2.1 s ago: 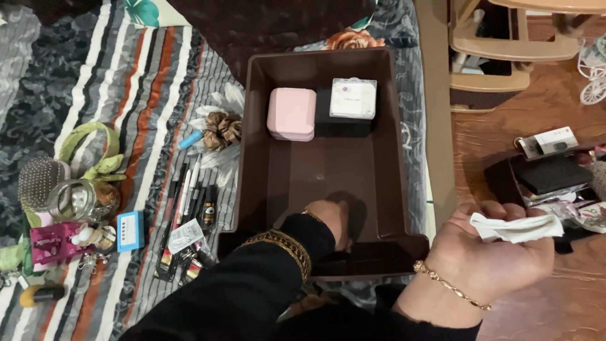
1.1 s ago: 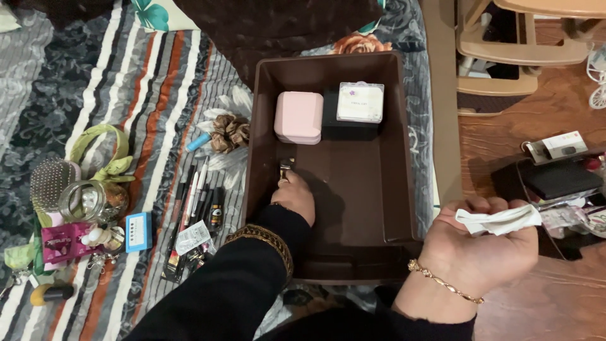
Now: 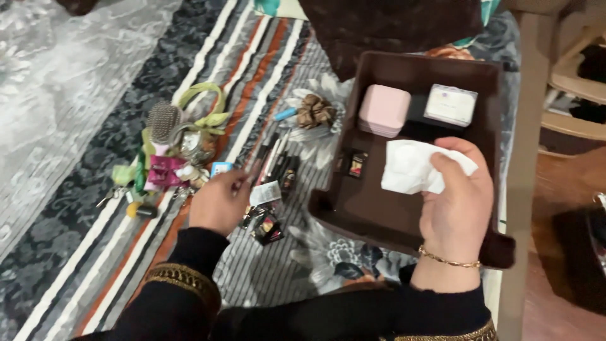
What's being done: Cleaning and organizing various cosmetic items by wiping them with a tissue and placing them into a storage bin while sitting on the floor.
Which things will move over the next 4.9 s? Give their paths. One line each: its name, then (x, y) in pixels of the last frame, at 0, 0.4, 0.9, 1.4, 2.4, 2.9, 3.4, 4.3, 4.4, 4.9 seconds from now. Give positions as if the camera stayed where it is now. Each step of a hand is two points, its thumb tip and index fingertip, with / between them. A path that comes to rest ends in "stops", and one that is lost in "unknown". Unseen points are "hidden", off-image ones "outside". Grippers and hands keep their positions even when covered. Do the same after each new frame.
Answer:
white tissue: (417, 167) (331, 189) (254, 191) (263, 222) (273, 185) (334, 156) (367, 222) (408, 223) (399, 204) (376, 220)
brown plastic storage bin: (421, 156) (421, 156) (421, 156) (421, 156) (421, 156) (421, 156) (421, 156) (388, 193) (381, 198) (384, 196)
small black sachet: (268, 228) (273, 221) (263, 232) (223, 207) (255, 198) (271, 185) (355, 168) (380, 193) (376, 176) (357, 199)
left hand: (247, 184)/(247, 177) (277, 239)/(261, 211) (266, 213)/(275, 204) (218, 185)/(222, 180) (254, 190)/(264, 170) (253, 184)/(269, 169) (341, 188)/(327, 166) (308, 219)/(309, 200) (290, 221)/(294, 205) (300, 234)/(306, 224)
right hand: (435, 159)/(440, 147) (334, 186)/(343, 159) (272, 222)/(249, 201) (276, 222)/(259, 218) (289, 209)/(267, 197) (356, 178)/(337, 186) (359, 175)/(358, 174) (386, 190)/(395, 188) (381, 172)/(392, 170) (360, 197)/(364, 197)

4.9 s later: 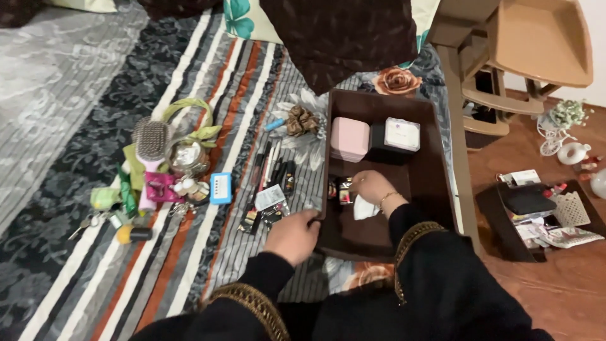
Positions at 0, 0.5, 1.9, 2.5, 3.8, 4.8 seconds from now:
white tissue: (365, 208) (355, 222) (361, 231) (318, 177) (312, 211) (321, 236)
small black sachet: (347, 192) hidden (348, 191) hidden (337, 185) (337, 185)
small black sachet: (249, 222) (249, 222) (266, 191) (290, 199) (290, 195) (298, 204)
left hand: (319, 221)/(317, 214) (314, 226)/(318, 221) (272, 201)/(277, 196) (278, 182)/(305, 190) (290, 188)/(290, 172) (293, 203)/(301, 196)
right hand: (348, 190)/(350, 190) (343, 201)/(336, 171) (357, 212)/(344, 196) (328, 178)/(326, 165) (305, 201)/(300, 188) (303, 196)/(295, 199)

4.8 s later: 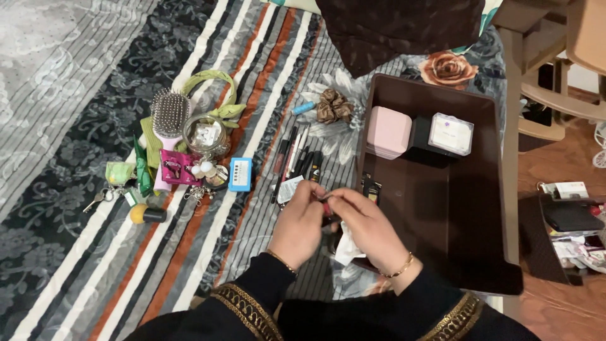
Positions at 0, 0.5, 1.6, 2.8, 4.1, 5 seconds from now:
white tissue: (347, 246) (396, 220) (379, 205) (343, 209) (324, 213) (304, 215)
small black sachet: (325, 207) (360, 181) (368, 186) (377, 194) stops
small black sachet: hidden hidden (295, 214) (328, 224) (315, 233) (306, 237)
left hand: (319, 206)/(328, 197) (322, 200)/(315, 175) (304, 226)/(276, 217) (325, 217)/(342, 216) (302, 193)/(318, 183) (296, 191)/(326, 188)
right hand: (331, 199)/(322, 201) (372, 195)/(371, 185) (377, 188)/(375, 181) (341, 215)/(337, 202) (318, 219)/(313, 208) (319, 229)/(303, 219)

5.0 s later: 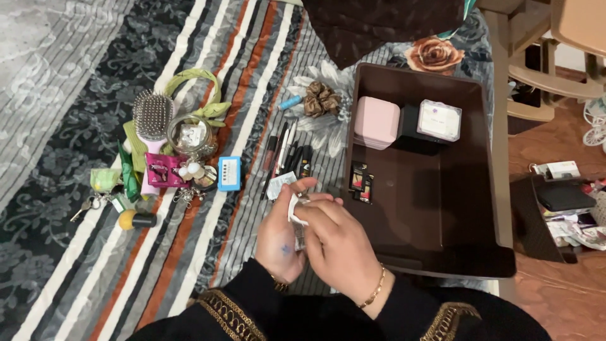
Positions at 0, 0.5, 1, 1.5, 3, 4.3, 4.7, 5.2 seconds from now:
white tissue: (295, 210) (319, 226) (343, 190) (345, 189) (379, 235) (381, 215) (368, 183) (324, 245)
small black sachet: (300, 232) (287, 215) (301, 222) (303, 223) (340, 215) (365, 186) (371, 196) (371, 196)
small black sachet: hidden hidden hidden hidden hidden (284, 207) (284, 212) (302, 208)
left hand: (287, 186)/(318, 182) (277, 188)/(303, 180) (304, 189)/(304, 175) (296, 224)/(297, 217) (328, 208)/(329, 184) (295, 220)/(263, 193) (283, 198)/(270, 191) (311, 222)/(337, 211)
right hand: (312, 223)/(295, 214) (335, 229)/(326, 229) (346, 189)/(344, 179) (348, 189)/(346, 178) (352, 216)/(345, 219) (371, 193)/(369, 190) (378, 186)/(364, 161) (324, 258)/(312, 240)

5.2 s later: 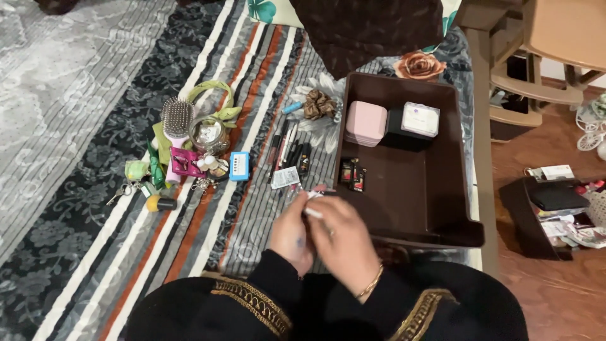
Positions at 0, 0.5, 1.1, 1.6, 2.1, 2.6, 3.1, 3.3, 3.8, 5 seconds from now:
white tissue: (314, 208) (313, 188) (337, 170) (299, 211) (300, 212) (308, 198) (324, 198) (337, 198) (351, 173) (299, 219)
small black sachet: (301, 191) (320, 179) (317, 191) (298, 188) (300, 189) (299, 211) (302, 197) (312, 199) (318, 190) (293, 236)
left hand: (305, 192)/(327, 185) (305, 186)/(309, 192) (302, 187)/(305, 189) (282, 179)/(304, 172) (283, 179)/(310, 171) (293, 184)/(315, 174) (292, 183)/(298, 185) (303, 183)/(308, 185) (306, 184)/(317, 180) (285, 182)/(303, 173)
right hand: (314, 218)/(305, 204) (321, 197)/(309, 189) (341, 179)/(339, 171) (294, 220)/(287, 217) (297, 215)/(290, 208) (306, 205)/(301, 195) (308, 210)/(308, 192) (317, 200)/(321, 188) (341, 174)/(344, 165) (297, 218)/(293, 217)

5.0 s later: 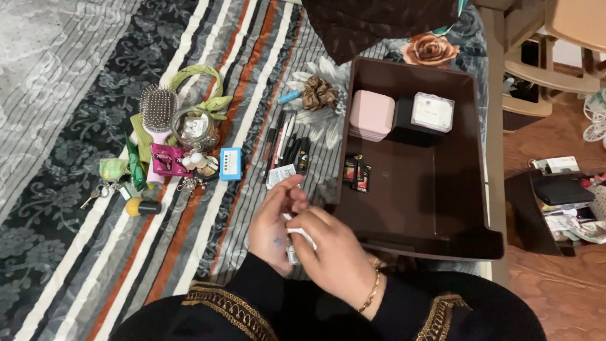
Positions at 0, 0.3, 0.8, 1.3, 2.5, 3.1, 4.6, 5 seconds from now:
white tissue: (298, 235) (298, 245) (317, 246) (386, 193) (394, 197) (391, 169) (380, 177) (369, 179)
small black sachet: (292, 251) (291, 245) (291, 236) (364, 168) (366, 183) (369, 164) (362, 157) (355, 158)
left hand: (282, 189)/(302, 178) (256, 185)/(277, 187) (260, 184)/(282, 187) (292, 189)/(297, 175) (299, 197)/(309, 189) (302, 196)/(310, 190) (305, 199)/(312, 193) (305, 200)/(313, 193)
right hand: (296, 234)/(291, 232) (296, 246)/(285, 246) (298, 247)/(299, 245) (370, 174)/(372, 174) (376, 188)/(377, 179) (381, 150)/(375, 144) (368, 156)/(370, 158) (359, 158)/(363, 164)

